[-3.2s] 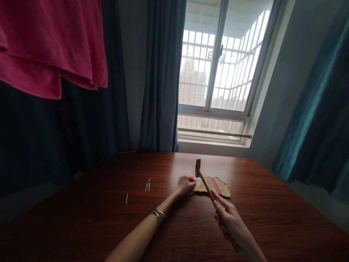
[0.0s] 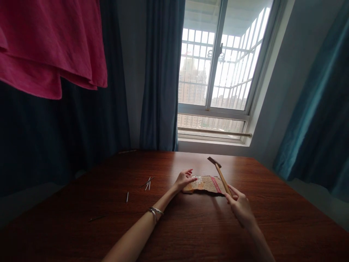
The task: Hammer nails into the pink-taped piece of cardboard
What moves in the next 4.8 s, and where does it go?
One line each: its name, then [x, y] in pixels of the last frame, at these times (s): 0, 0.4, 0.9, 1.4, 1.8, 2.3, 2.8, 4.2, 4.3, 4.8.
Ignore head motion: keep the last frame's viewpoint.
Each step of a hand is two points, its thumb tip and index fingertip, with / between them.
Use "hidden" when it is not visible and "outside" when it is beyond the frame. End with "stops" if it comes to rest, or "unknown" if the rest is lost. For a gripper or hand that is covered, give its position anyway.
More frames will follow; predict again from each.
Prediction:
wooden-handled hammer: [226, 186] [233, 192] [236, 194] [234, 190] [235, 195] stops
dark thin nail: [97, 218] [97, 218] [97, 218] [97, 218] [97, 218] [97, 218] hidden hidden hidden [201, 174]
left hand: [196, 179]/[193, 170] [197, 194]/[195, 175] [197, 193]/[194, 176] [192, 187]/[189, 171] [167, 162]/[168, 161] [116, 197]/[112, 198] [102, 215]/[106, 213] [193, 188]/[196, 186] [192, 188]/[196, 187] [185, 175]/[189, 173]
right hand: [226, 192]/[228, 185] [236, 199]/[236, 195] [238, 200]/[241, 204] [226, 191]/[229, 184] [203, 182]/[206, 176] [202, 185]/[205, 178] [202, 185]/[205, 178] [198, 179]/[194, 182] [197, 180]/[193, 181] [200, 176]/[199, 174]

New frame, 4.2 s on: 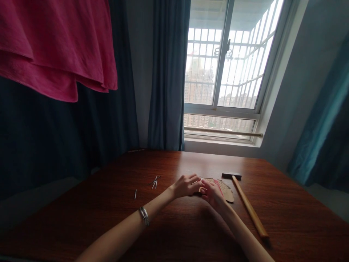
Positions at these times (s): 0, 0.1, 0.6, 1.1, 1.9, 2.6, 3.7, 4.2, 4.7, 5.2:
dark thin nail: hidden hidden [207, 174] [200, 179] stops
left hand: [199, 188]/[202, 187] [198, 189]/[202, 188] [191, 175]/[195, 173] [194, 178]/[199, 177] [191, 179]/[198, 178] [191, 180]/[198, 178] [195, 181]/[200, 176] stops
right hand: [204, 180]/[200, 182] [203, 180]/[200, 181] [207, 177]/[205, 175] [202, 177]/[200, 176] [202, 181]/[198, 180] stops

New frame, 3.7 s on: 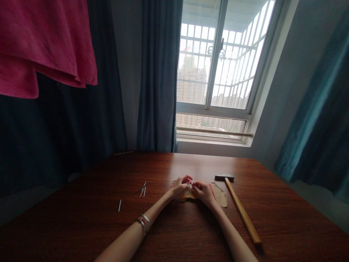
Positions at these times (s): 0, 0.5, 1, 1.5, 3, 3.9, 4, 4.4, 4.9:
wooden-handled hammer: [237, 202] [237, 202] [237, 202] [237, 202] [237, 202] [238, 199] [237, 195] [214, 194] [210, 196]
right hand: [194, 186]/[192, 188] [194, 185]/[191, 187] [194, 185]/[191, 187] [194, 185]/[191, 187] [220, 180]/[218, 178] [240, 202]/[241, 209] [237, 199]/[236, 201] [222, 207]/[217, 202] [218, 209]/[213, 204]

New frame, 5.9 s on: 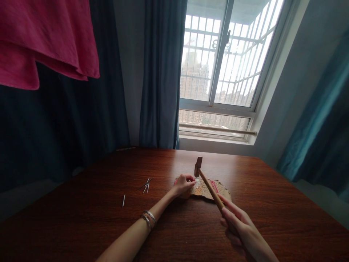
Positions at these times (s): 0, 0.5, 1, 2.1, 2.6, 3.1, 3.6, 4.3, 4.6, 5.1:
right hand: [223, 206]/[220, 195] [221, 207]/[218, 195] [221, 208]/[218, 197] [219, 208]/[216, 197] [220, 210]/[217, 198] [218, 212]/[217, 199] [217, 211]/[215, 200] stops

